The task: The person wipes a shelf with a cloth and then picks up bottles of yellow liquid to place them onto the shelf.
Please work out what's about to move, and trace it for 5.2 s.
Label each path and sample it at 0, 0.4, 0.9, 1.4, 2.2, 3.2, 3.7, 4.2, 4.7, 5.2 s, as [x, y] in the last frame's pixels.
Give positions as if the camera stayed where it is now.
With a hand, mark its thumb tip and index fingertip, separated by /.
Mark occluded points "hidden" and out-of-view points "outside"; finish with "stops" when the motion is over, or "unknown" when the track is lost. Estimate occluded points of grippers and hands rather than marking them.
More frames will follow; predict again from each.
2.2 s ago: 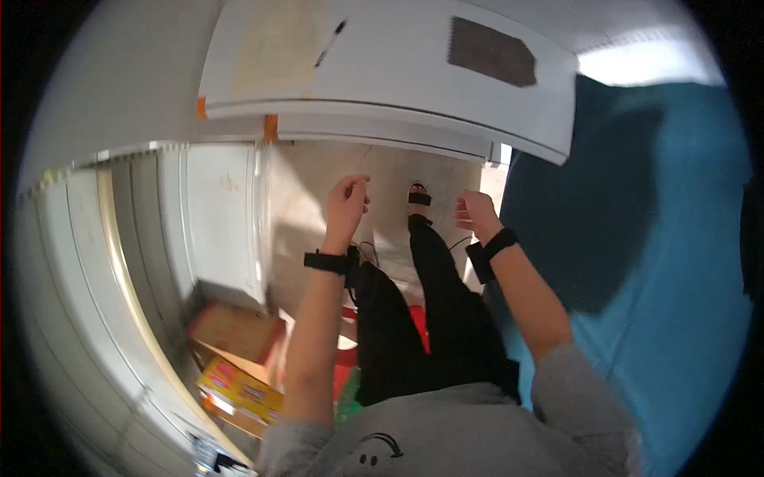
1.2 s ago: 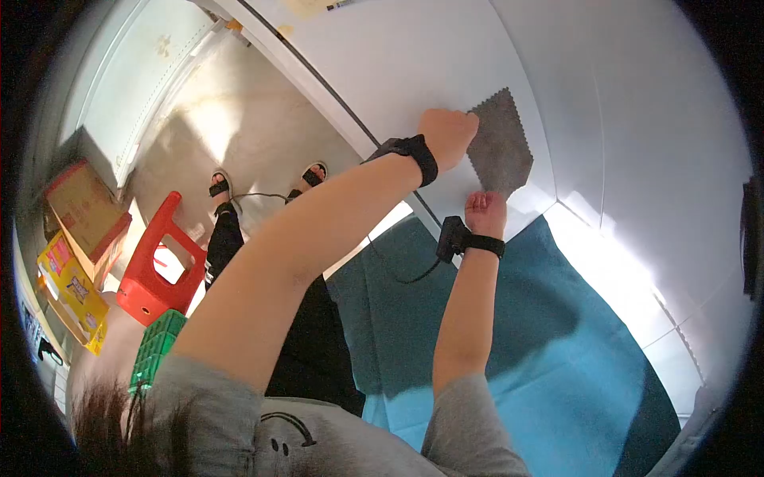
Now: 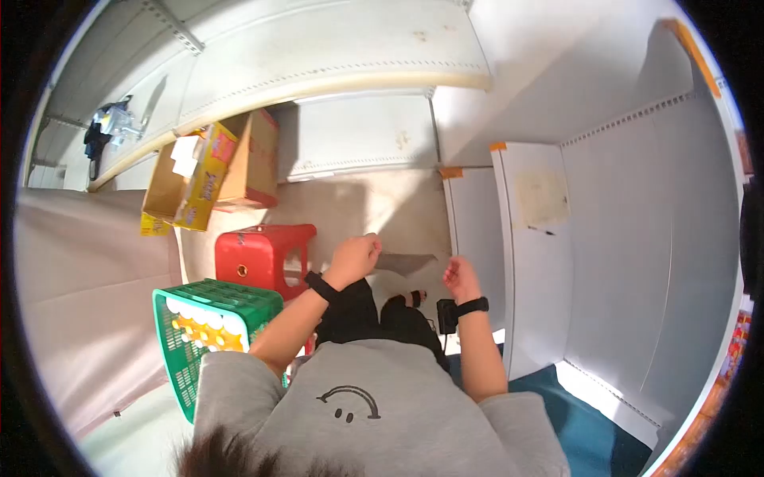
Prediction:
gray cloth with zigzag edges: [405, 264] [325, 223] [329, 183] [379, 0] [392, 18] [392, 18] [395, 42] [389, 43] [370, 48] [367, 50]
left hand: [377, 249]/[375, 248] [308, 217]/[308, 216] [297, 158]/[296, 157] [345, 4]/[347, 1] outside [347, 3]/outside [371, 54]/[370, 51] [361, 55]/[361, 56] [336, 68]/[335, 70] [344, 67]/[344, 66]
right hand: [453, 257]/[452, 262] [345, 202]/[348, 209] [344, 146]/[346, 151] outside/[410, 0] [421, 58]/[420, 62] [427, 56]/[432, 61] [432, 49]/[437, 53] [421, 53]/[428, 58] [410, 61]/[417, 62] [401, 63]/[402, 63]

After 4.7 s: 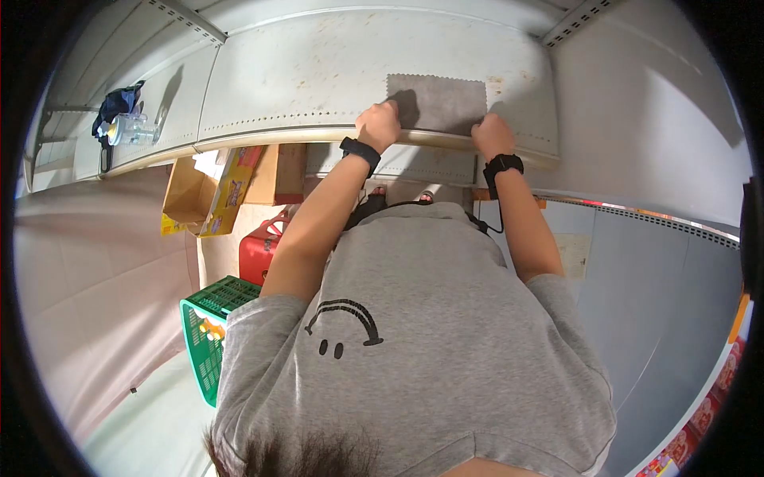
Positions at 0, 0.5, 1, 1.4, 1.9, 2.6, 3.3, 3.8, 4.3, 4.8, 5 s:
gray cloth with zigzag edges: [437, 104] [433, 103] [405, 101] [376, 98] [370, 100] [384, 101] [482, 112] [522, 121] [522, 118] [493, 113] [463, 106]
left hand: [392, 120]/[390, 119] [401, 119]/[401, 117] [369, 119]/[371, 116] [344, 118]/[343, 113] [335, 114]/[335, 111] [347, 115]/[349, 115] [449, 115]/[441, 111] [490, 126]/[485, 122] [489, 130]/[484, 129] [459, 124]/[456, 123] [426, 120]/[424, 120]
right hand: [480, 128]/[486, 128] [468, 125]/[469, 123] [439, 126]/[441, 125] [408, 123]/[412, 120] [405, 121]/[407, 118] [417, 121]/[424, 122] [510, 133]/[516, 130] [547, 144]/[549, 143] [543, 144]/[547, 141] [519, 136]/[526, 136] [492, 131]/[503, 132]

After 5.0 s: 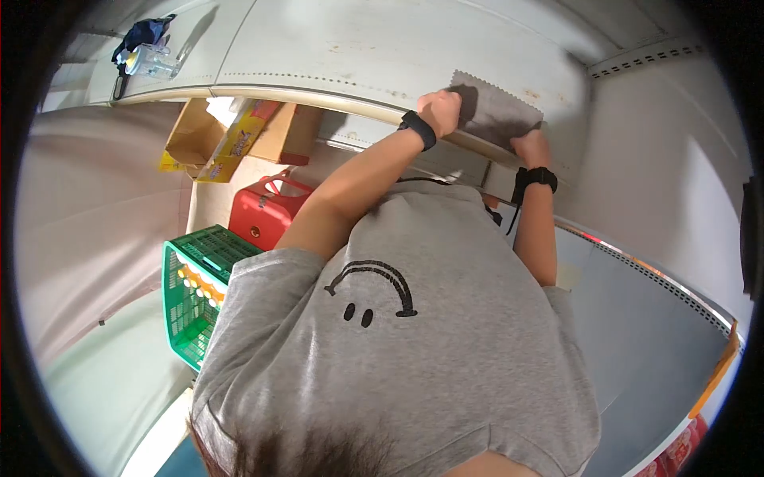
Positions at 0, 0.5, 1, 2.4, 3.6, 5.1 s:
gray cloth with zigzag edges: [493, 111] [402, 78] [291, 64] [378, 49] [551, 110] [418, 46]
left hand: [452, 115]/[450, 114] [357, 89]/[358, 90] [259, 79]/[260, 80] [340, 61]/[343, 60] [516, 103]/[518, 101] [376, 54]/[380, 54]
right hand: [515, 143]/[525, 147] [432, 108]/[441, 108] [314, 76]/[318, 76] [406, 71]/[411, 74] [568, 141]/[567, 147] [447, 70]/[453, 72]

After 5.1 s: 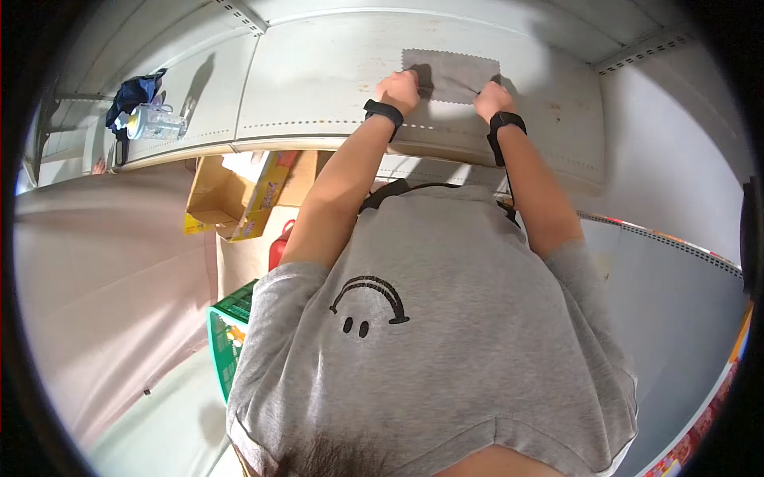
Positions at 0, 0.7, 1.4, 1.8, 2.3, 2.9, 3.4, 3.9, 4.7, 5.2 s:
gray cloth with zigzag edges: [450, 76] [297, 73] [329, 63] [417, 58] [541, 90] [577, 117] [523, 90] [395, 64] [283, 67] [347, 60]
left hand: [411, 89]/[413, 88] [265, 96]/[265, 93] [296, 87]/[296, 84] [377, 75]/[380, 73] [504, 89]/[504, 87] [544, 107]/[544, 107] [483, 82]/[482, 81] [350, 72]/[352, 69] [260, 87]/[262, 85] [313, 79]/[317, 77]
right hand: [483, 98]/[487, 98] [319, 86]/[319, 86] [358, 75]/[359, 76] [449, 84]/[449, 81] [559, 119]/[558, 120] [589, 147]/[588, 149] [541, 119]/[541, 120] [421, 86]/[421, 84] [307, 65]/[309, 63] [383, 67]/[383, 66]

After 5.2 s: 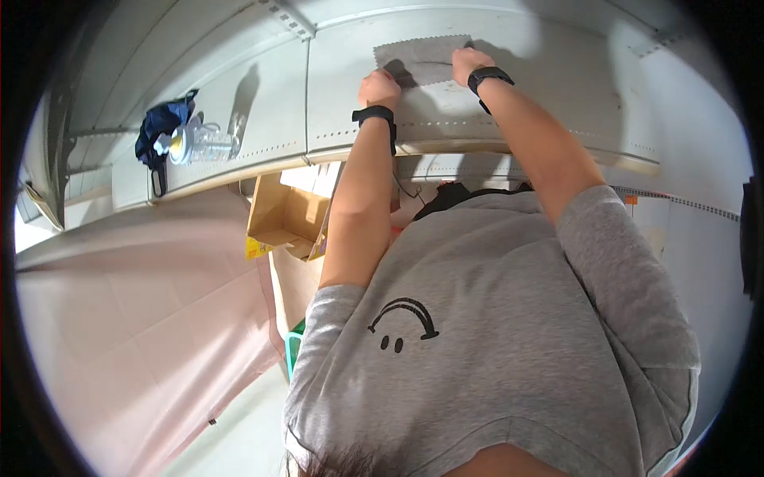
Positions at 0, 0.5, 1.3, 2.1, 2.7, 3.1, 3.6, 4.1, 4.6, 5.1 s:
gray cloth with zigzag edges: [423, 61] [540, 68] [630, 99] [569, 88] [431, 90] [356, 107] [363, 109] [485, 102] [605, 126] [638, 129]
left hand: [388, 81]/[390, 79] [510, 71]/[506, 70] [603, 92]/[600, 90] [536, 95]/[535, 93] [390, 112]/[393, 109] [324, 138]/[322, 135] [330, 142]/[329, 141] [454, 132]/[450, 131] [581, 135]/[578, 135] [615, 121]/[614, 119]
right hand: [465, 67]/[461, 66] [570, 86]/[566, 83] [646, 127]/[645, 126] [590, 112]/[590, 109] [467, 106]/[469, 102] [393, 114]/[394, 113] [396, 120]/[401, 116] [521, 116]/[522, 115] [625, 149]/[625, 149] [648, 157]/[649, 159]

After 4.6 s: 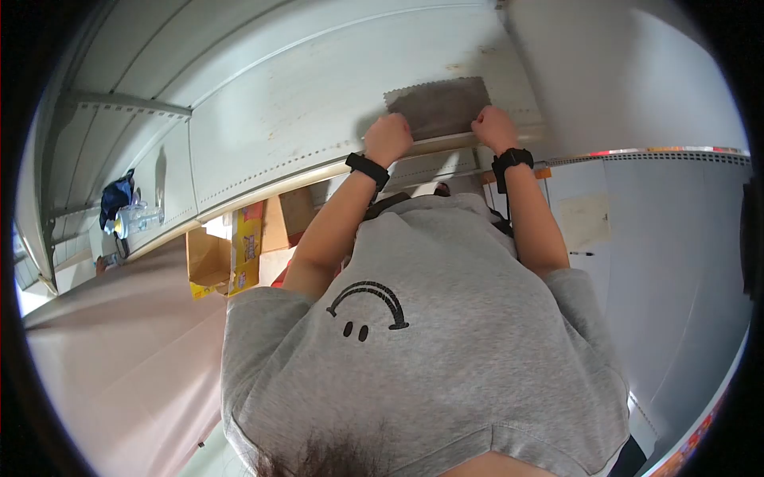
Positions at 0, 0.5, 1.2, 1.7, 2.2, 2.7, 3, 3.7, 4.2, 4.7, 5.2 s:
gray cloth with zigzag edges: [438, 109] [497, 92] [383, 104] [276, 153] [227, 169] [217, 169] [246, 137] [416, 76] [494, 80] [450, 73] [320, 94]
left hand: [402, 131]/[403, 131] [457, 96]/[458, 94] [345, 127]/[349, 122] [254, 184]/[257, 181] [219, 199]/[219, 196] [211, 201]/[211, 200] [235, 169]/[237, 165] [382, 94]/[383, 91] [460, 83]/[461, 80] [411, 86]/[413, 83] [292, 123]/[293, 118]
right hand: [477, 123]/[482, 123] [522, 121]/[527, 123] [417, 119]/[425, 117] [308, 155]/[316, 151] [252, 167]/[255, 165] [241, 165]/[243, 163] [278, 130]/[281, 128] [451, 94]/[458, 93] [525, 104]/[530, 103] [482, 91]/[489, 91] [352, 97]/[358, 93]

